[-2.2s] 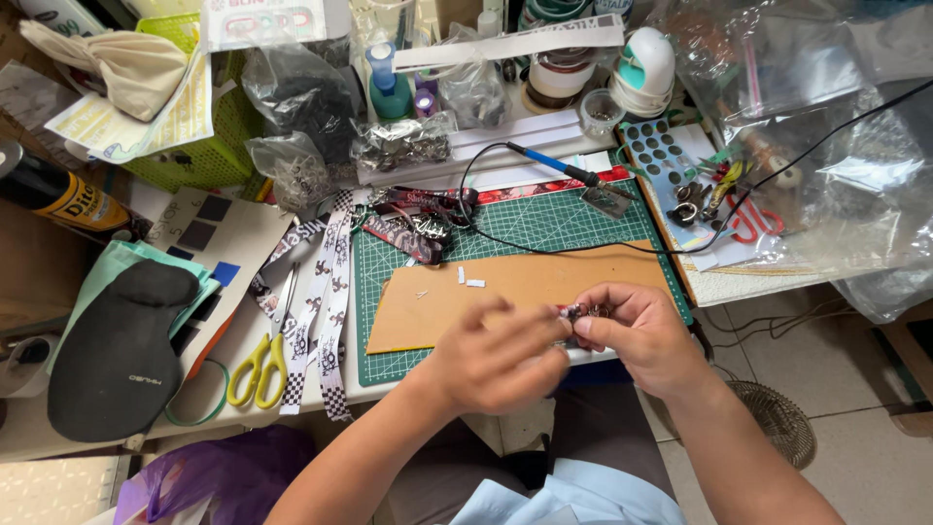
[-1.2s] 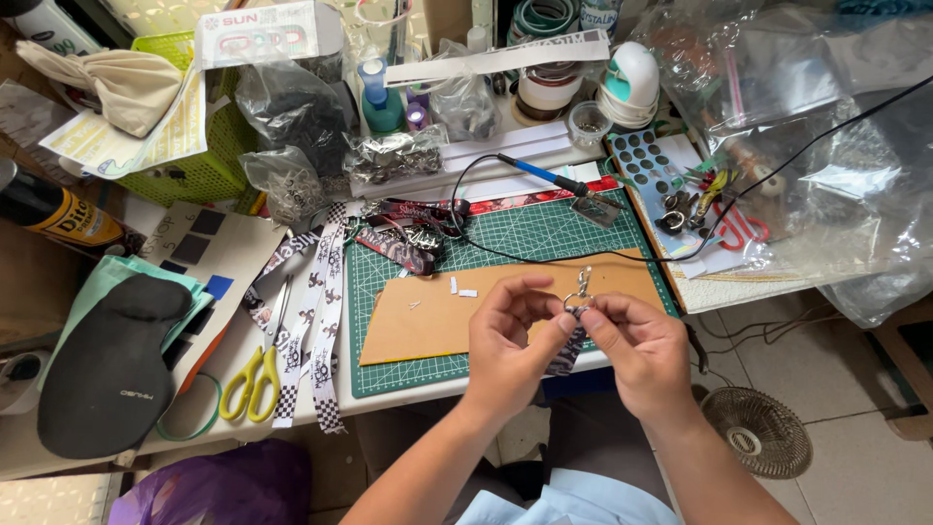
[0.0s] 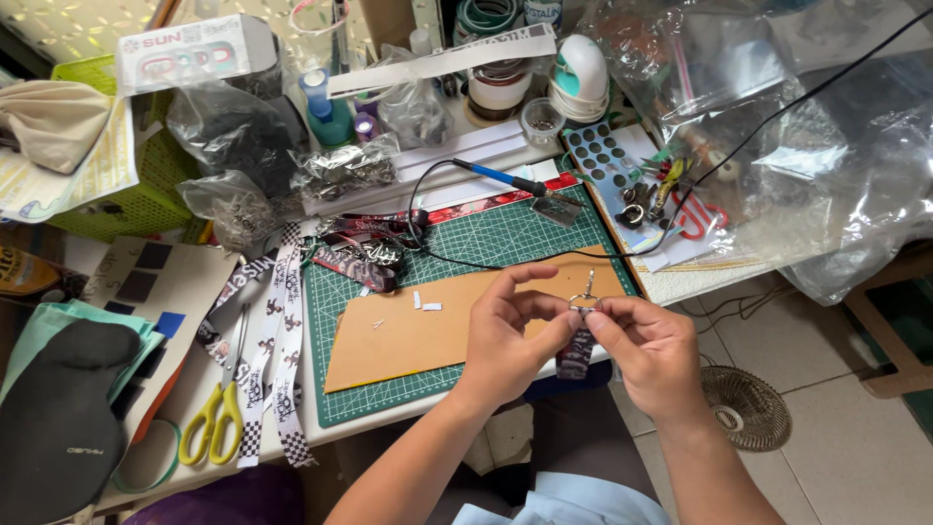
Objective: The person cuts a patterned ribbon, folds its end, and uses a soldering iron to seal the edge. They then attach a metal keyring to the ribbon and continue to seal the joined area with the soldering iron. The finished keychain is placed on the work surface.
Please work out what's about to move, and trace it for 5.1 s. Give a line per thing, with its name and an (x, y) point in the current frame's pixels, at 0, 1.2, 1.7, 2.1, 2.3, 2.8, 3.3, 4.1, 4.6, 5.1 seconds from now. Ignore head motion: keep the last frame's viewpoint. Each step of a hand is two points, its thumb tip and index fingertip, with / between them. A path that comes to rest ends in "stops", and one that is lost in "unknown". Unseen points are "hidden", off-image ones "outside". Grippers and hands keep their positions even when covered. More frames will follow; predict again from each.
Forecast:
dark red patterned ribbon keychain with metal ring: (577, 344) (598, 339) (612, 318) (635, 316) (642, 310) (640, 299) (636, 302) (636, 295) (633, 297) (629, 301)
blue-handled soldering iron: (507, 179) (507, 179) (507, 179) (501, 180) (500, 193) (541, 293) stops
left hand: (570, 319)/(554, 274) (597, 305)/(599, 291) (535, 220)/(545, 227) (503, 175)/(499, 193) (490, 190)/(489, 191) (547, 314)/(552, 288) (552, 313)/(559, 286) (554, 317)/(561, 291) (553, 316)/(559, 290) (551, 311)/(553, 289)
right hand: (599, 321)/(593, 307) (614, 311)/(607, 298) (629, 289)/(624, 280) (659, 290)/(659, 284) (671, 289)/(669, 285) (669, 279)/(670, 279) (667, 280)/(668, 281) (659, 275)/(668, 273) stops

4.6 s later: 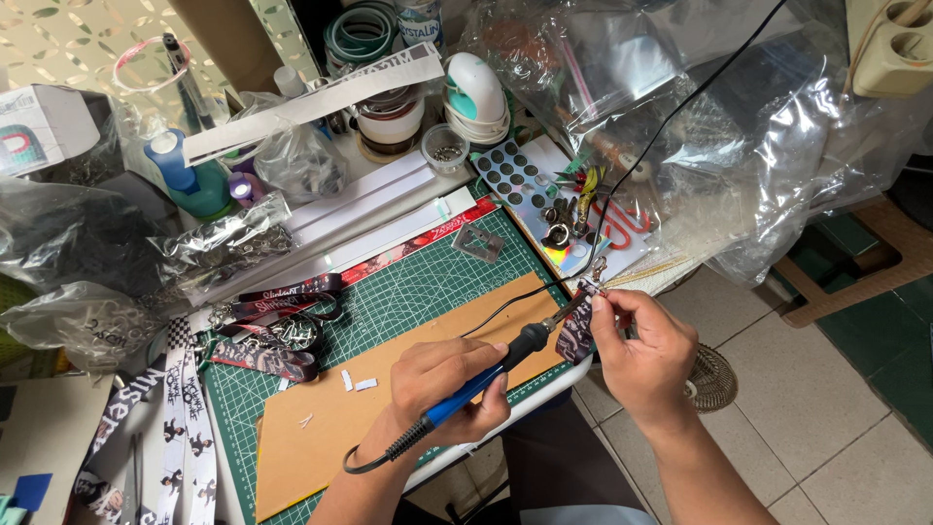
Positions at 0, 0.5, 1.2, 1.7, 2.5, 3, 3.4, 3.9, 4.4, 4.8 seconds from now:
dark red patterned ribbon keychain with metal ring: (576, 324) (573, 326) (572, 339) (552, 351) (520, 358) (500, 371) (522, 410) (526, 369) (542, 363) (578, 340)
blue-handled soldering iron: (478, 384) (475, 376) (423, 214) (427, 233) (427, 233) (427, 233) (427, 233) (427, 233) (427, 233) (423, 224)
left hand: (499, 373)/(499, 347) (496, 367)/(493, 344) (426, 198)/(425, 226) (539, 320)/(538, 312) (513, 386)/(508, 367) (492, 392)/(492, 371) (507, 406)/(509, 399) (522, 367)/(520, 363) (502, 309)/(511, 310) (433, 215)/(437, 227)
right hand: (596, 298)/(604, 294) (594, 298)/(604, 296) (590, 315)/(587, 311) (567, 322)/(562, 317) (533, 344)/(527, 335) (531, 407)/(510, 380) (545, 371)/(535, 358) (547, 353)/(537, 336) (569, 334)/(554, 323) (604, 316)/(597, 305)

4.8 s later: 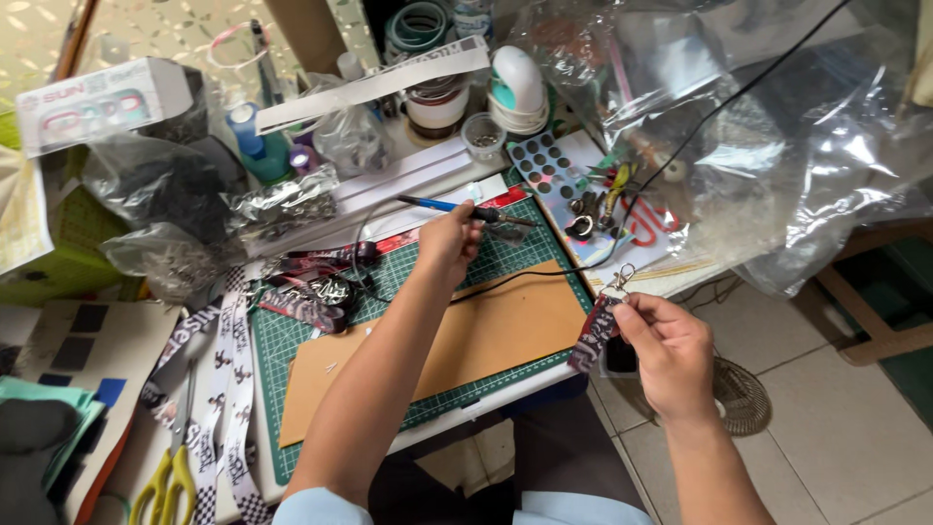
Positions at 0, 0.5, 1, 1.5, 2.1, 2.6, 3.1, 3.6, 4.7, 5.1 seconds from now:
dark red patterned ribbon keychain with metal ring: (593, 332) (598, 320) (594, 327) (593, 325) (587, 338) (583, 342) (557, 348) (551, 322) (593, 342) (609, 335)
blue-handled soldering iron: (459, 209) (471, 339) (475, 349) (486, 366) (444, 204) (458, 209) (458, 209) (458, 209) (458, 209) (449, 200)
left hand: (470, 202)/(473, 214) (505, 334)/(504, 312) (518, 346)/(518, 323) (534, 358)/(532, 333) (452, 185)/(452, 224) (522, 244)/(509, 263) (565, 322)/(565, 318) (546, 335)/(550, 308) (474, 227)/(481, 237) (455, 195)/(456, 204)
right hand: (622, 311)/(617, 301) (629, 300)/(624, 294) (622, 303)/(622, 298) (616, 304)/(621, 301) (620, 312)/(613, 305) (606, 323)/(599, 313) (584, 324)/(580, 312) (563, 347)/(564, 327) (616, 330)/(611, 320) (640, 315)/(635, 308)

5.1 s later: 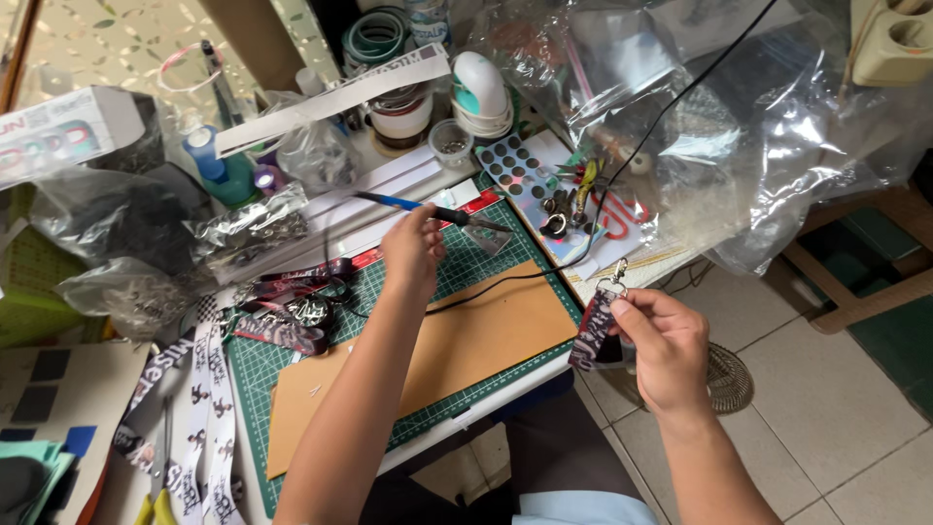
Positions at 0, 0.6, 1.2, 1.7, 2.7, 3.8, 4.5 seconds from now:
dark red patterned ribbon keychain with metal ring: (592, 328) (589, 314) (585, 310) (582, 330) (532, 365) (462, 397) (481, 402)
blue-handled soldering iron: (423, 209) (467, 326) (482, 346) (416, 215) (432, 217) stops
left hand: (428, 203)/(429, 212) (496, 322)/(498, 304) (511, 342)/(509, 322) (415, 195)/(414, 235) (528, 340)/(527, 334) (420, 352)/(430, 354) (452, 360)/(455, 342)
right hand: (620, 306)/(615, 299) (618, 295)/(613, 287) (606, 294)/(613, 289) (605, 308)/(599, 302) (542, 342)/(536, 334) (460, 376)/(444, 375) (486, 383)/(474, 360)

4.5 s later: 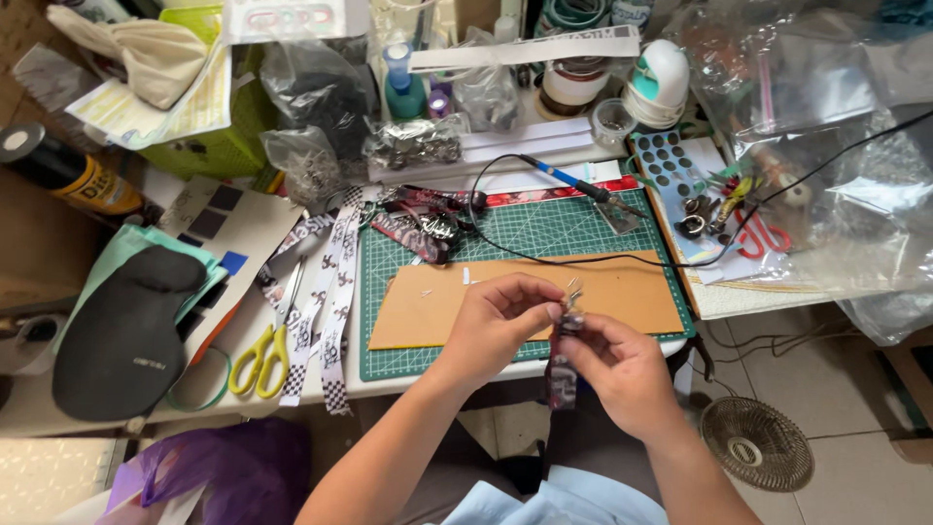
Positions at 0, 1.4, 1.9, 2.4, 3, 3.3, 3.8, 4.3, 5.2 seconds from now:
dark red patterned ribbon keychain with metal ring: (563, 360) (636, 323) (694, 291) (693, 285) (686, 289) (677, 308) (677, 336) (614, 346) (414, 231)
blue-handled soldering iron: (574, 182) (555, 180) (580, 269) (597, 283) (591, 283) (550, 186) (577, 184) stops
left hand: (555, 310)/(561, 296) (565, 176)/(563, 191) (608, 278)/(600, 265) (627, 293)/(614, 279) (623, 291)/(613, 276) (557, 167)/(546, 205) (585, 150)/(570, 201) (626, 325)/(617, 312) (373, 196)/(369, 192)
right hand: (570, 347)/(563, 324) (673, 322)/(672, 309) (714, 296)/(723, 285) (715, 294)/(726, 284) (708, 293)/(717, 286) (709, 309)/(717, 297) (703, 333)/(709, 319) (635, 329)/(639, 313) (448, 246)/(452, 238)

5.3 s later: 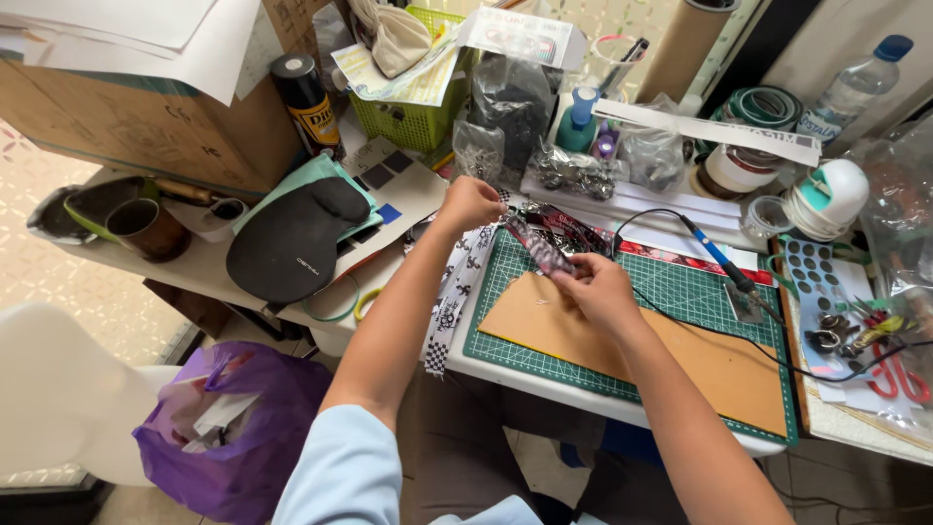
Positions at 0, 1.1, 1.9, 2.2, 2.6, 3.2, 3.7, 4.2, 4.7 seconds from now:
white printed ribbon with checkered ends: (450, 268) (450, 268) (450, 268) (449, 264) (431, 242) (670, 393) (736, 429) (710, 410) (707, 417)
left hand: (509, 207)/(504, 203) (567, 431)/(566, 435) (445, 319)/(425, 309) (423, 307)/(408, 283) (384, 253)/(383, 251) (553, 419)/(550, 415) (547, 397)/(558, 404) (552, 391)/(559, 391) (543, 395)/(549, 394)
right hand: (559, 279)/(567, 265) (600, 449)/(587, 428) (753, 444)/(669, 423) (753, 434)/(674, 414) (705, 425)/(649, 403) (736, 392)/(719, 384) (909, 446)/(854, 486) (877, 435)/(863, 448) (866, 459)/(846, 458)

